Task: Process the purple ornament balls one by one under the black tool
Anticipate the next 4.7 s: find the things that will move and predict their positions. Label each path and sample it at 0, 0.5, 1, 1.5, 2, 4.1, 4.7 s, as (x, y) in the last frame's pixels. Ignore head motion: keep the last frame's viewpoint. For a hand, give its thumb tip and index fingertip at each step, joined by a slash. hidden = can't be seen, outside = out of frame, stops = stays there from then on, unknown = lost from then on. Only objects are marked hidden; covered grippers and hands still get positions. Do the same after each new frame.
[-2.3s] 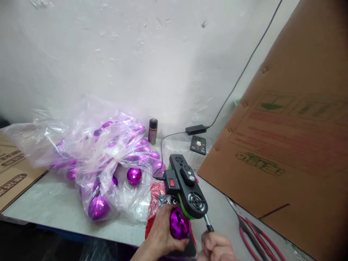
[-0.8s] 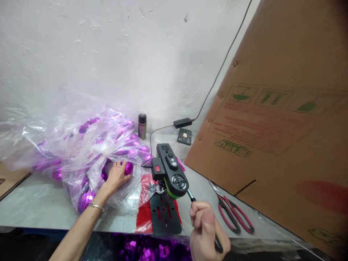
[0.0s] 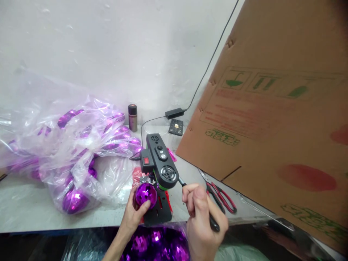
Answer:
purple faceted ornament ball: (146, 196) (154, 200) (157, 199) (157, 197) (157, 197) hidden hidden
black-handled drill press lever: (191, 196) (191, 196) (191, 197) (190, 202) (190, 203) (188, 198) (187, 196)
left hand: (148, 198)/(142, 186) (156, 213)/(150, 189) (158, 210)/(152, 185) (159, 208)/(153, 185) (159, 209)/(153, 185) (134, 233)/(131, 208) (129, 142)/(126, 139)
right hand: (198, 187)/(191, 219) (198, 191)/(189, 220) (197, 194)/(189, 222) (197, 201)/(187, 223) (198, 203)/(184, 223) (195, 198)/(186, 219) (196, 197)/(186, 220)

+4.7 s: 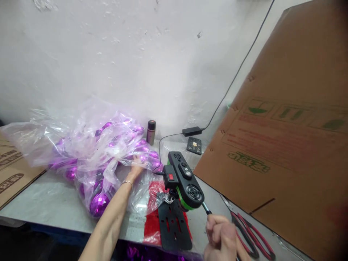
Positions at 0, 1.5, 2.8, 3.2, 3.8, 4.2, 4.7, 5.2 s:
purple faceted ornament ball: hidden (194, 219) (203, 186) outside (154, 218) (165, 221) (169, 223) (172, 223)
black-handled drill press lever: (214, 221) (219, 230) (222, 230) (222, 230) (222, 230) (222, 230) (222, 230) (225, 227)
left hand: (147, 155)/(144, 151) (159, 253)/(163, 247) (158, 240)/(155, 237) (159, 244)/(170, 248) (151, 210)/(151, 206) (171, 227)/(154, 209) (175, 229)/(164, 205) (177, 235)/(165, 206)
right hand: (227, 222)/(214, 247) (227, 224)/(213, 246) (199, 185)/(206, 178) outside/(182, 234) (193, 256)/(184, 247) (202, 256)/(189, 246) (215, 255)/(204, 242) (225, 248)/(212, 228)

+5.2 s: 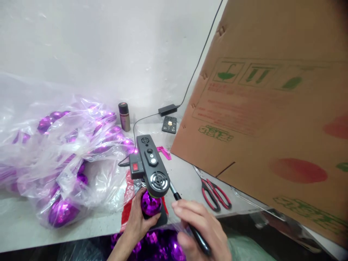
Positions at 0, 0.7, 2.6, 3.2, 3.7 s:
purple faceted ornament ball: (151, 203) (153, 204) (118, 201) (125, 213) hidden
black-handled drill press lever: (185, 212) (182, 208) stops
left hand: (156, 212)/(145, 189) (155, 215)/(146, 191) (122, 207)/(107, 192) (129, 228)/(127, 198) (152, 248)/(149, 231)
right hand: (182, 238)/(174, 215) (195, 225)/(177, 236) (189, 209)/(180, 235) unknown

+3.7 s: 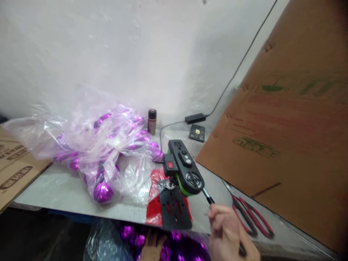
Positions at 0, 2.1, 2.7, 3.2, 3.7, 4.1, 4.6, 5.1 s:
purple faceted ornament ball: hidden (141, 178) (155, 196) (170, 206) (168, 206) (163, 200) (174, 205) (170, 203)
black-handled drill press lever: (216, 210) hidden (224, 212) (225, 210) stops
left hand: (170, 256)/(167, 237) (143, 176)/(140, 167) (158, 196)/(153, 187) (174, 217)/(165, 192) (172, 213)/(162, 191) (166, 203)/(157, 187) (174, 213)/(167, 191) (174, 212)/(165, 190)

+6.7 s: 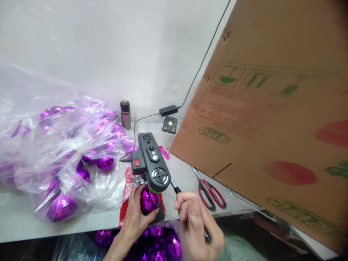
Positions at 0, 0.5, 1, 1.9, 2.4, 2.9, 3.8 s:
black-handled drill press lever: (186, 202) (181, 203) (180, 204) (180, 206) (184, 204) (179, 204) (184, 202)
left hand: (153, 207)/(145, 185) (155, 209)/(146, 186) (156, 209)/(147, 186) (155, 207)/(147, 185) (156, 206)/(145, 184) (126, 227)/(124, 213) unknown
right hand: (190, 200)/(179, 226) (191, 210)/(176, 231) (192, 211)/(175, 230) (193, 213)/(175, 232) (191, 202)/(178, 224) (188, 207)/(176, 227) (192, 195)/(181, 223)

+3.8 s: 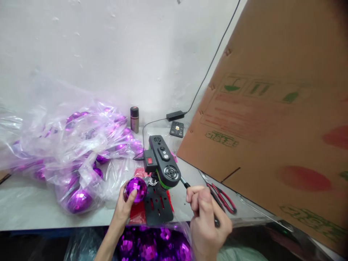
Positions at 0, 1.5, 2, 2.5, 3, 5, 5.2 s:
purple faceted ornament ball: (102, 157) (102, 157) (102, 157) (102, 157) (102, 157) (126, 171) (135, 184)
black-handled drill press lever: (195, 196) (193, 201) (192, 201) (191, 202) (192, 203) (190, 194) (192, 193)
right hand: (202, 189)/(193, 215) (202, 204)/(188, 222) (202, 206)/(186, 222) (205, 207)/(187, 225) (204, 204)/(188, 224) (200, 195)/(190, 219) (203, 187)/(193, 215)

